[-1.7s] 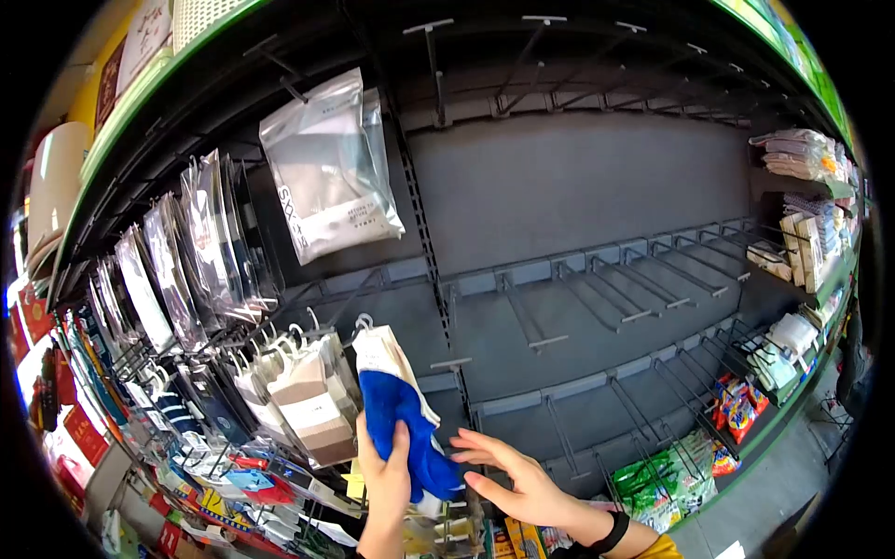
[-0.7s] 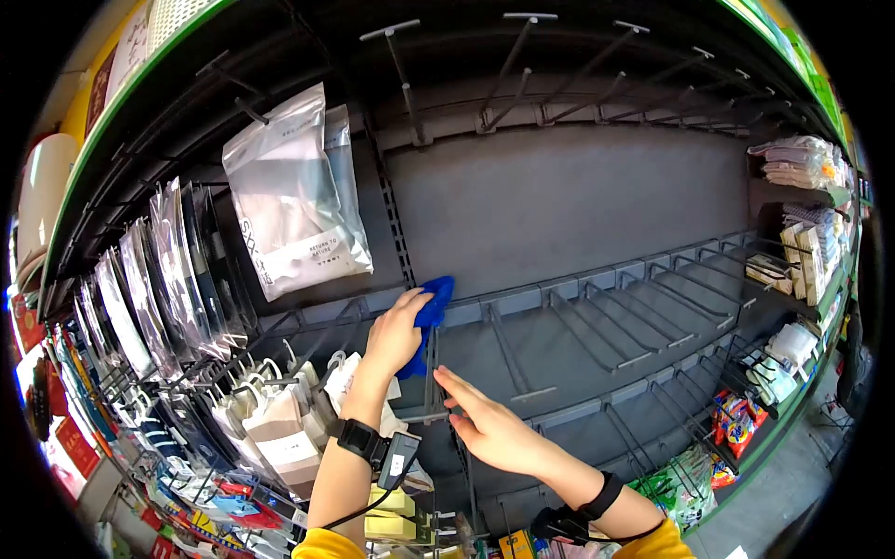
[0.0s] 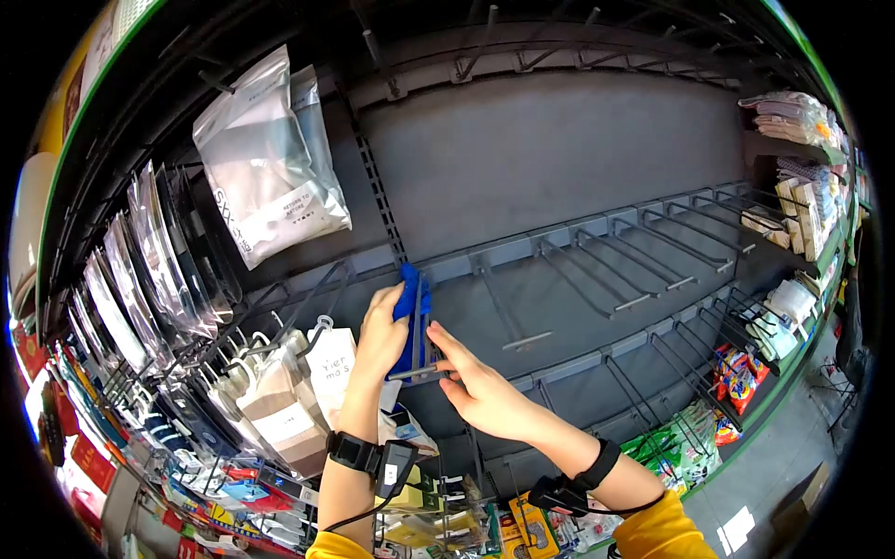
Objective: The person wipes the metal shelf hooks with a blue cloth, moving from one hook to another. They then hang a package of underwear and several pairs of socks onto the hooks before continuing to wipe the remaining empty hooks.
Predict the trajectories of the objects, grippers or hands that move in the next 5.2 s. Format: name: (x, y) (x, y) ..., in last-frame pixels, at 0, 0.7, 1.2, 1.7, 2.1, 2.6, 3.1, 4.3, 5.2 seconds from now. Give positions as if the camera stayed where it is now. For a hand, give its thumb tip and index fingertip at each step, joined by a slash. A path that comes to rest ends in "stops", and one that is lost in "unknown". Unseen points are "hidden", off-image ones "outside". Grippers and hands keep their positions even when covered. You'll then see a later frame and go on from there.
blue cleaning cloth: (415, 314) (417, 320) (418, 398) (430, 458) (471, 418) (474, 429) (499, 470) (782, 478) (805, 365)
left hand: (399, 313)/(403, 277) (403, 325)/(418, 289) (411, 394)/(422, 346) (431, 460)/(421, 410) (483, 448)/(448, 393) (425, 423)/(397, 368) (433, 472)/(410, 423) (779, 462)/(773, 448) (795, 347)/(792, 353)
right hand: (446, 382)/(433, 326) (461, 388)/(446, 343) (465, 408)/(453, 362) (446, 452)/(446, 437) (467, 397)/(481, 361) (487, 428)/(486, 367) (506, 483)/(524, 418) (805, 461)/(792, 454) (819, 348)/(821, 344)

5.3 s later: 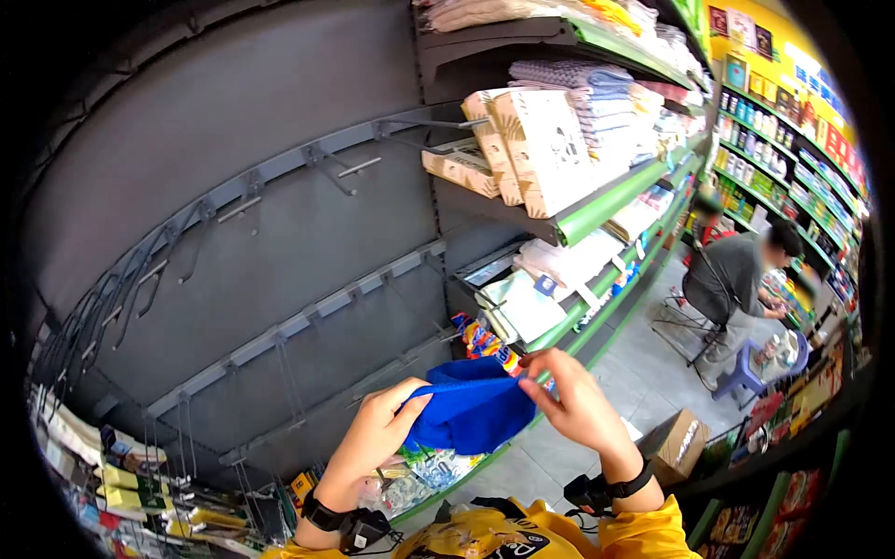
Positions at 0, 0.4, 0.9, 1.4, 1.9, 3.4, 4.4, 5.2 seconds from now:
blue cleaning cloth: (468, 405) (475, 410) (474, 384) (523, 430) (511, 429) (444, 406) (465, 417) (392, 436)
left hand: (426, 391)/(428, 389) (390, 360)/(388, 357) (331, 431)/(331, 410) (473, 423)/(480, 408) (486, 423)/(483, 403) (374, 369)/(379, 363) (409, 459)/(422, 442) (368, 432)/(357, 434)
right hand: (526, 379)/(535, 369) (531, 375)/(524, 349) (593, 306)/(585, 298) (562, 370)/(553, 379) (521, 401)/(511, 401) (491, 397)/(445, 407) (513, 378)/(499, 382) (399, 407)/(374, 390)

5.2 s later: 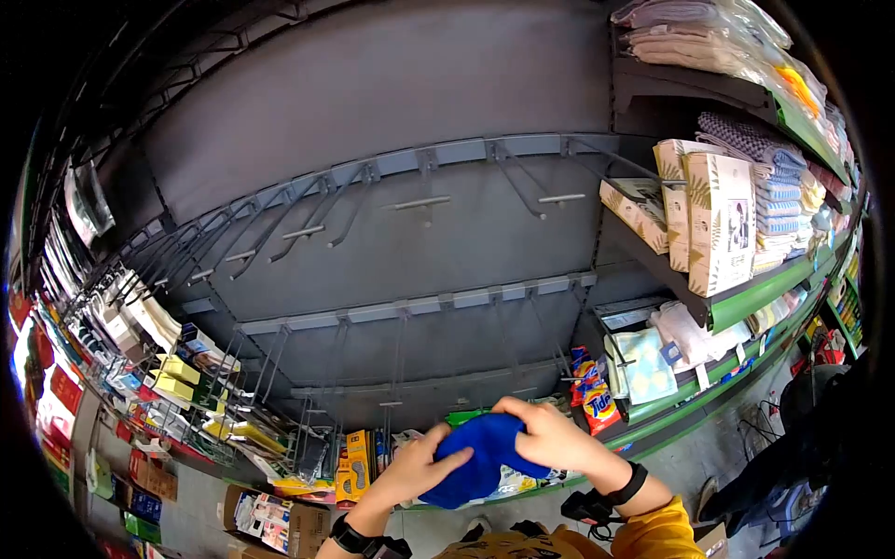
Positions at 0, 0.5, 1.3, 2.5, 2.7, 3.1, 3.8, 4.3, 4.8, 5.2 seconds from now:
blue cleaning cloth: (482, 456) (518, 376) (541, 288) (584, 274) (591, 296) (626, 348) (591, 311) (627, 359) (587, 315) (484, 281)
left hand: (461, 442)/(448, 438) (491, 398)/(503, 369) (572, 386)/(566, 366) (575, 387)/(567, 367) (576, 386)/(568, 366) (576, 386)/(569, 365) (577, 387)/(569, 366) (576, 384)/(570, 366) (563, 391)/(562, 355) (527, 395)/(515, 368)
right hand: (504, 434)/(487, 409) (535, 393)/(534, 345) (556, 279)/(537, 277) (595, 278)/(576, 266) (601, 299)/(581, 291) (648, 359)/(618, 346) (602, 312)/(585, 296) (646, 366)/(624, 353) (609, 323)/(582, 290) (502, 289)/(476, 278)

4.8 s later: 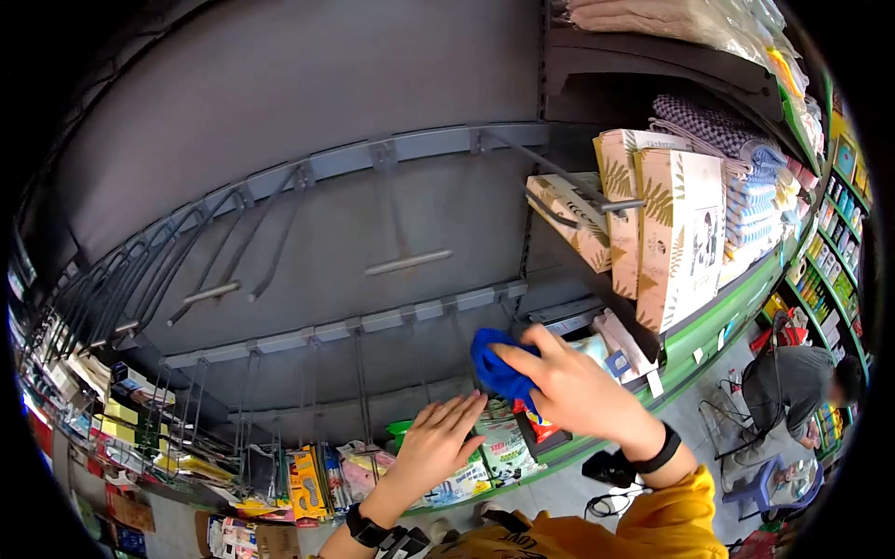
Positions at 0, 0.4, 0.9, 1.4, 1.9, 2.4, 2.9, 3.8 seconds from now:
blue cleaning cloth: (502, 363) (393, 304) (463, 306) (387, 330) (424, 332) (452, 420) (472, 320) (482, 457)
left hand: (485, 435)/(482, 396) (445, 438)/(428, 409) (442, 438)/(429, 413) (441, 438)/(429, 412) (442, 438)/(431, 410) (442, 436)/(399, 392) (444, 438)/(413, 400) (448, 436)/(431, 437)
right hand: (532, 371)/(494, 333) (414, 313)/(384, 300) (457, 296)/(446, 290) (393, 320)/(385, 316) (429, 332)/(407, 322) (465, 419)/(430, 409) (481, 321)/(455, 309) (482, 452)/(477, 419)

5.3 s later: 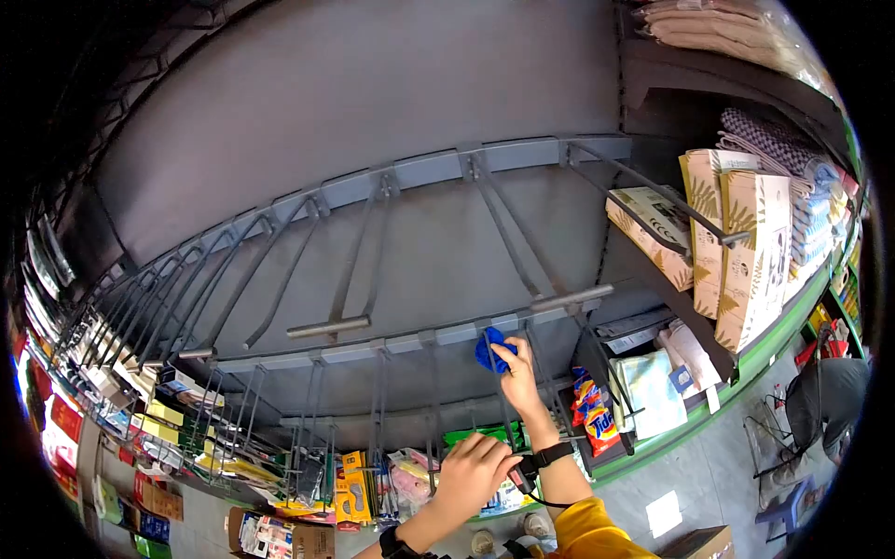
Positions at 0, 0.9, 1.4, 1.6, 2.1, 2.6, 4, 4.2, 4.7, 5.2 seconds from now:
blue cleaning cloth: (494, 351) (549, 475) (519, 490) (491, 501) outside (464, 494) (451, 332) (443, 335) (448, 342) (450, 353)
left hand: (517, 456)/(501, 455) (519, 462)/(500, 452) (506, 502)/(497, 496) (482, 506)/(477, 497) outside/(357, 550) (352, 524)/(343, 502) (448, 466)/(446, 441) stops
right hand: (506, 366)/(490, 346) (555, 474)/(551, 447) (517, 501)/(518, 470) (489, 511)/(493, 488) outside/(407, 556) (477, 469)/(478, 456) (458, 326)/(453, 319) (446, 326)/(441, 321) (443, 338)/(443, 331) (443, 338)/(440, 334)

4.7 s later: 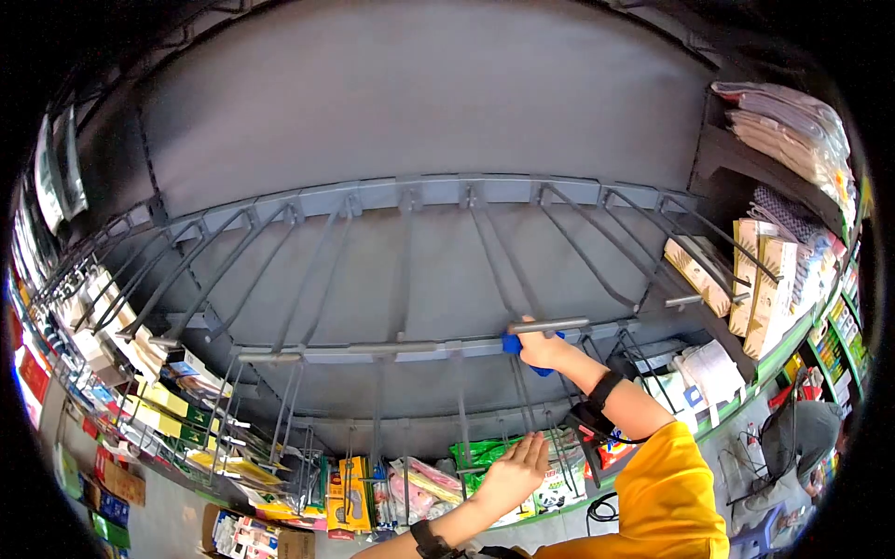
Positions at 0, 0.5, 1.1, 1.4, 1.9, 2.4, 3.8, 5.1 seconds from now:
blue cleaning cloth: (526, 349) (528, 360) (520, 399) (534, 442) (607, 436) (553, 455) (512, 402) (523, 446)
left hand: (542, 465)/(538, 442) (545, 464)/(541, 441) (540, 467)/(538, 443) (531, 474)/(523, 468) (532, 471)/(527, 469) (533, 470)/(524, 471) (520, 474)/(521, 469) (469, 473)/(469, 445)
right hand: (523, 345)/(520, 339) (525, 344)/(519, 341) (535, 407)/(528, 405) (557, 443)/(538, 439) (611, 431)/(613, 411) (552, 464)/(551, 453) (530, 431)/(512, 415) (501, 432)/(505, 383)

